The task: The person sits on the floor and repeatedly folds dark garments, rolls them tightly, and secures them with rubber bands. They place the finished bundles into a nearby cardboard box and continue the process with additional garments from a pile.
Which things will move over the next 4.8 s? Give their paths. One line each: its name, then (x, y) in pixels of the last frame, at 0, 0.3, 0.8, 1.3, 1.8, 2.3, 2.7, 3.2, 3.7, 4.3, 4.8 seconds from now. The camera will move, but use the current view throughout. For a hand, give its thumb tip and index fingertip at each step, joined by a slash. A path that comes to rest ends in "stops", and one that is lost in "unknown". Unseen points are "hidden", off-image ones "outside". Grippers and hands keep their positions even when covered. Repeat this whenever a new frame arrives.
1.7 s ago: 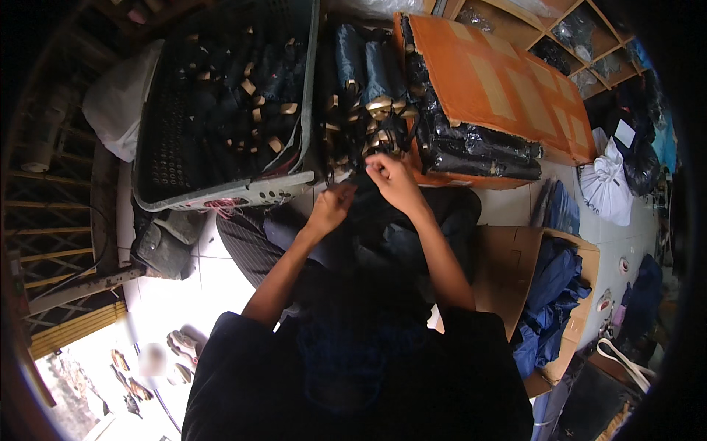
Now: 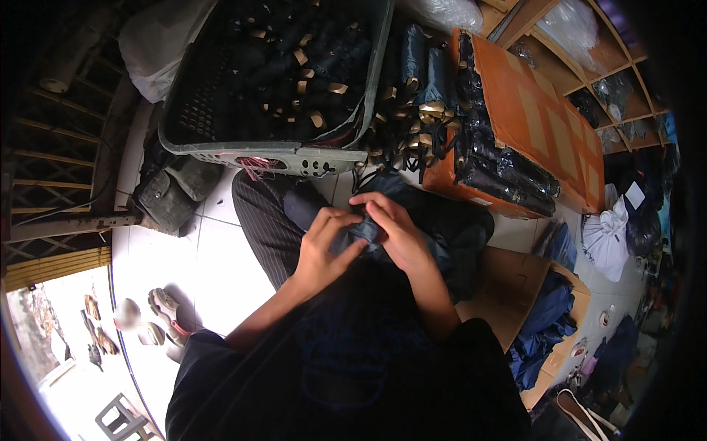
blue-grey fabric umbrella sleeve: (363, 230) (355, 218) (359, 223) (353, 233) (220, 117) (233, 119) (231, 115) (309, 146) (369, 182) (409, 210) (428, 189)
dark folded umbrella with gold handle: hidden hidden hidden hidden hidden hidden outside (394, 153) (440, 206) (452, 218) (458, 257)
left hand: (361, 240)/(357, 218) (352, 224)/(355, 210) (354, 224)/(359, 215) (346, 212)/(341, 207) (198, 77)/(201, 75) (215, 78)/(212, 80) (202, 75)/(198, 79) (297, 103)/(283, 95) (352, 113)/(341, 109) (399, 207)/(406, 196) (420, 183)/(416, 179)
right hand: (368, 207)/(358, 200) (359, 233)/(362, 204) (362, 228)/(365, 216) (374, 222)/(373, 211) (295, 42)/(296, 45) (272, 27)/(258, 9) outside (425, 112)/(358, 94) (475, 175)/(411, 154) (482, 173)/(433, 166) (481, 245)/(448, 220)

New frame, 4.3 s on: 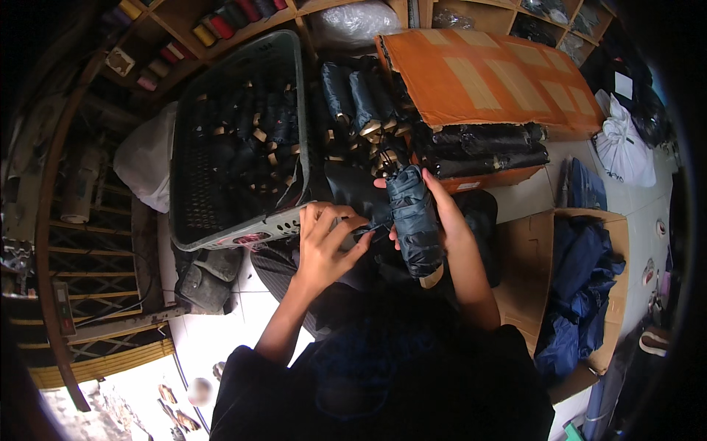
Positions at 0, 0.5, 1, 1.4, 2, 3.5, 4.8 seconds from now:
blue-grey fabric umbrella sleeve: (370, 233) (389, 205) (394, 189) (371, 197) (369, 203) (339, 200) (373, 216)
dark folded umbrella with gold handle: (415, 223) (438, 255) (421, 259) (418, 256) (419, 263) (398, 250) (397, 267)
left hand: (364, 234)/(360, 223) (380, 203)/(372, 202) (389, 220)/(380, 219) (388, 232)/(381, 228) (376, 239)/(374, 234) (369, 248)/(370, 227) (363, 251)/(358, 249)
right hand: (424, 168)/(379, 185) (452, 235)/(421, 224) (424, 244)/(408, 234) (418, 243)/(409, 226) (425, 270)/(398, 239) (389, 263)/(403, 223) (389, 264)/(395, 236)

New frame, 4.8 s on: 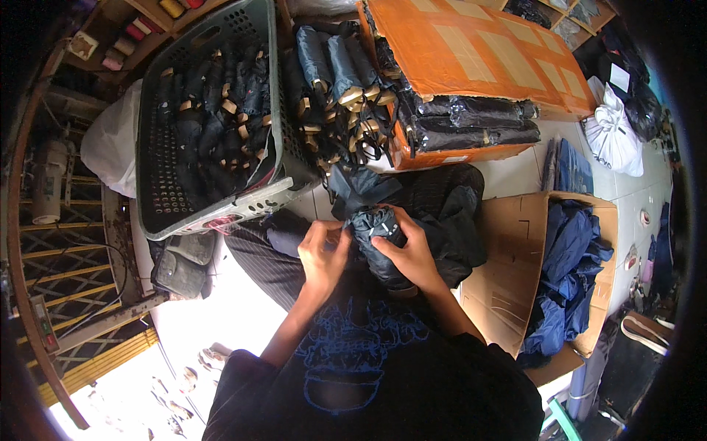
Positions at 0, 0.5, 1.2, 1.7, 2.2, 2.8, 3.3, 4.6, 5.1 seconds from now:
blue-grey fabric umbrella sleeve: (353, 192) (346, 189) (336, 192) (337, 183) (334, 180) (343, 166) (325, 176) (348, 191) (341, 192)
dark folded umbrella with gold handle: (381, 247) (375, 235) (378, 249) (379, 253) (374, 237) (380, 243) (371, 241) (355, 252) (357, 257)
left hand: (344, 229)/(338, 227) (347, 232)/(343, 225) (351, 234)/(346, 227) (339, 236)/(336, 234) (349, 236)/(344, 231) (357, 240)/(353, 238) (338, 234)/(346, 218) (326, 236)/(341, 226) (340, 242)/(341, 238)
right hand: (372, 243)/(378, 213) (369, 243)/(379, 208) (366, 244)/(373, 214) (367, 237)/(371, 224) (362, 248)/(375, 209) (361, 255)/(374, 211) (352, 260)/(369, 212) (350, 263)/(367, 226) (351, 263)/(366, 224)

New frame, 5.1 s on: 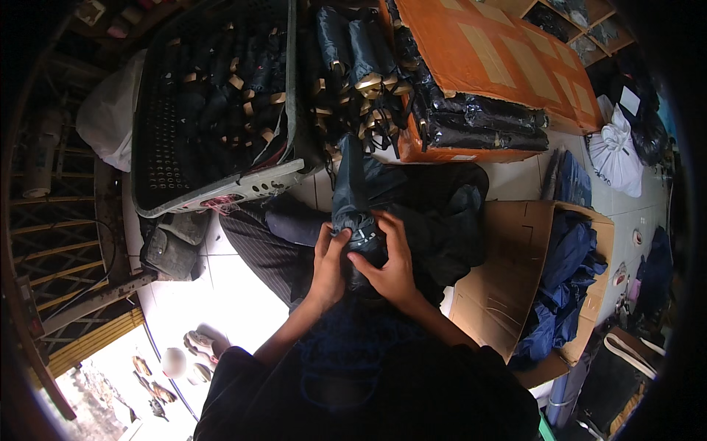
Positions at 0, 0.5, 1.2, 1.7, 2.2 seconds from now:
left hand: (345, 230)/(345, 227) (351, 238)/(354, 220) (356, 234)/(353, 221) (364, 234)/(362, 220) (354, 231)/(352, 210)
right hand: (354, 253)/(374, 215) (356, 255)/(371, 218) (376, 213)/(376, 207) (372, 212)/(369, 201) (361, 233)/(366, 210)

